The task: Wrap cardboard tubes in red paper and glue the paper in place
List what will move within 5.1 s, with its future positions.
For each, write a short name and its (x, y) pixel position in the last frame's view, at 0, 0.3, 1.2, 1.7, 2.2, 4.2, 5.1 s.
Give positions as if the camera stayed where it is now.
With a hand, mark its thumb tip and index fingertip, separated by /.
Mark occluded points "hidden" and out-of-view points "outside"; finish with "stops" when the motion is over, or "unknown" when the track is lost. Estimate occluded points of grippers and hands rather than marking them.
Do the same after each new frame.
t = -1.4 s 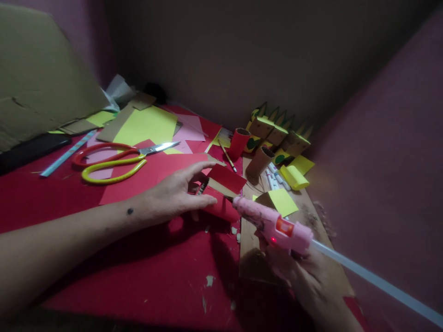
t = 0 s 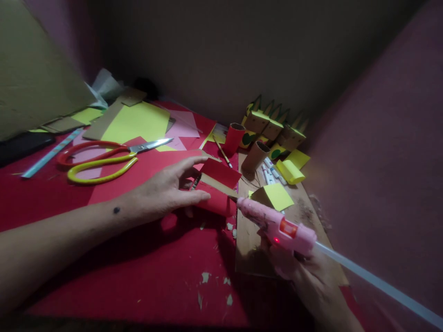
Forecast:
pink hot glue gun: hidden hidden (282, 230) hidden hidden (330, 238) (317, 224)
left hand: (214, 194)/(211, 160) (215, 194)/(210, 161) (215, 194)/(210, 159) (215, 194)/(211, 160) (214, 194)/(209, 159) (210, 190)/(206, 156) (204, 187)/(202, 155)

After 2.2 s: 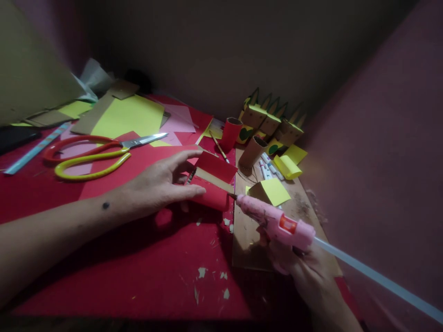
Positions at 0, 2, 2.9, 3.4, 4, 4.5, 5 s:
pink hot glue gun: hidden (326, 231) (313, 218) stops
cardboard tube with red paper wrap: (211, 189) (214, 185) (215, 185) (220, 192) (222, 197) (207, 211) (203, 208)
left hand: (209, 189)/(205, 154) (206, 185)/(202, 151) (199, 182)/(197, 149) (207, 205)/(214, 163) (187, 168)/(200, 143) (207, 182)/(201, 182) (207, 194)/(222, 186)

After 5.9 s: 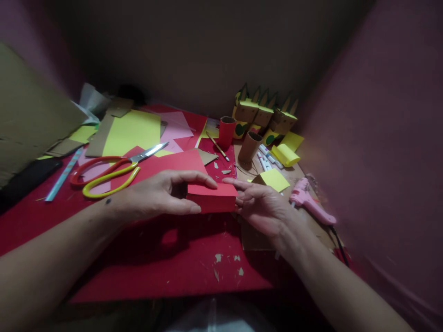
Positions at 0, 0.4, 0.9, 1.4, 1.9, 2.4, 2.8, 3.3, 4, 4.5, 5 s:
cardboard tube with red paper wrap: (212, 198) (212, 197) (212, 198) (212, 198) (211, 185) (210, 182) (210, 181) (217, 185) (212, 182) (213, 183) (215, 184)
left hand: (205, 208)/(215, 191) (203, 203)/(209, 190) (207, 201)/(208, 192) (205, 207)/(209, 203) (201, 171)/(198, 170) (212, 186)/(199, 194) (214, 184)/(206, 190) (213, 190)/(211, 191) (215, 188)/(214, 185) (204, 184)/(208, 176) (205, 182)/(199, 172)
right hand: (240, 201)/(225, 181) (233, 207)/(226, 176) (233, 204)/(229, 191) (225, 199)/(229, 187) (228, 190)/(233, 183) (224, 193)/(225, 186) (216, 191)/(228, 161) (217, 187)/(229, 167) (217, 191)/(226, 170) (225, 195)/(228, 168) (220, 191)/(225, 168)

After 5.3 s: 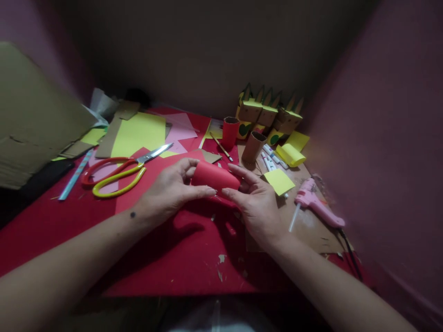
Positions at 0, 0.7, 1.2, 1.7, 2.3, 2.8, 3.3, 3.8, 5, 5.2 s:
cardboard tube with red paper wrap: (216, 179) (214, 180) (220, 182) (207, 177) (210, 177) (211, 179) (214, 182) (216, 180) (220, 191) (221, 189)
left hand: (217, 188)/(207, 171) (217, 184)/(204, 170) (209, 179)/(201, 163) unknown
right hand: (222, 188)/(228, 165) (215, 189)/(224, 165) (222, 186)/(232, 166) (231, 187)/(237, 165) (215, 188)/(210, 183) (217, 189)/(222, 198) (216, 188)/(217, 184) (230, 183)/(239, 187) (215, 203)/(213, 186) (220, 205)/(219, 177)

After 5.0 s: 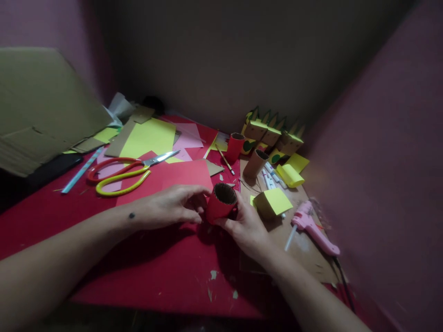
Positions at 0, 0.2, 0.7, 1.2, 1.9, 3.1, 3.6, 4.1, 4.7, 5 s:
cardboard tube with red paper wrap: (221, 203) (222, 201) (224, 201) (222, 204) (222, 204) (222, 204) (222, 204) (222, 202) (255, 164) (255, 165)
plain brown cardboard tube: (255, 166) (255, 166) (255, 166) (255, 166) (255, 166) (255, 166) (255, 166) (255, 165) (311, 156) (303, 164)
left hand: (208, 221)/(219, 204) (211, 208)/(214, 198) (214, 222)/(217, 212) (206, 202)/(211, 188) (185, 226)/(185, 239) unknown
right hand: (215, 215)/(215, 198) (220, 218)/(221, 190) (214, 216)/(215, 195) (238, 221)/(241, 182) (275, 272)/(260, 269) (225, 308)/(234, 272) (282, 206)/(289, 211) (261, 167)/(257, 158) (318, 160)/(314, 161) (311, 167)/(313, 161)

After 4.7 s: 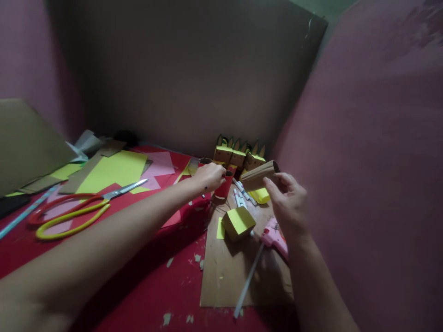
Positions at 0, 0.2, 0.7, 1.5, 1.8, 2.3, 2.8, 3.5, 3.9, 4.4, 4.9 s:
plain brown cardboard tube: (260, 176) (252, 184) (186, 248) (164, 287) (167, 289) (176, 281) (188, 258) (163, 251) (161, 254) (169, 251) (168, 253)
red and yellow scissors: (83, 209) (83, 209) (70, 221) (58, 194) (65, 197) stops
large red paper sheet: (142, 201) (142, 201) (142, 201) (142, 201) (142, 201) (142, 201) (132, 223) (159, 242) (159, 242) (160, 245) (158, 246)
small red paper rectangle: (138, 221) (138, 221) (138, 221) (138, 221) (137, 217) (118, 181) (114, 179) stops
left hand: (227, 181)/(224, 177) (222, 180)/(226, 170) (114, 208)/(122, 201) (108, 197)/(111, 184) (136, 225)/(140, 207) (132, 172)/(127, 168) (134, 207)/(118, 205) (160, 219)/(155, 228) (158, 213)/(156, 215) (151, 224)/(149, 226) (152, 225)/(139, 237)
right hand: (265, 179)/(264, 179) (259, 186)/(262, 180) (190, 232)/(193, 220) (160, 260)/(166, 251) (162, 266)/(169, 253) (176, 258)/(177, 236) (189, 232)/(184, 222) (149, 248)/(158, 232) (148, 261)/(165, 235) (170, 266)/(173, 235) (169, 268)/(170, 239)

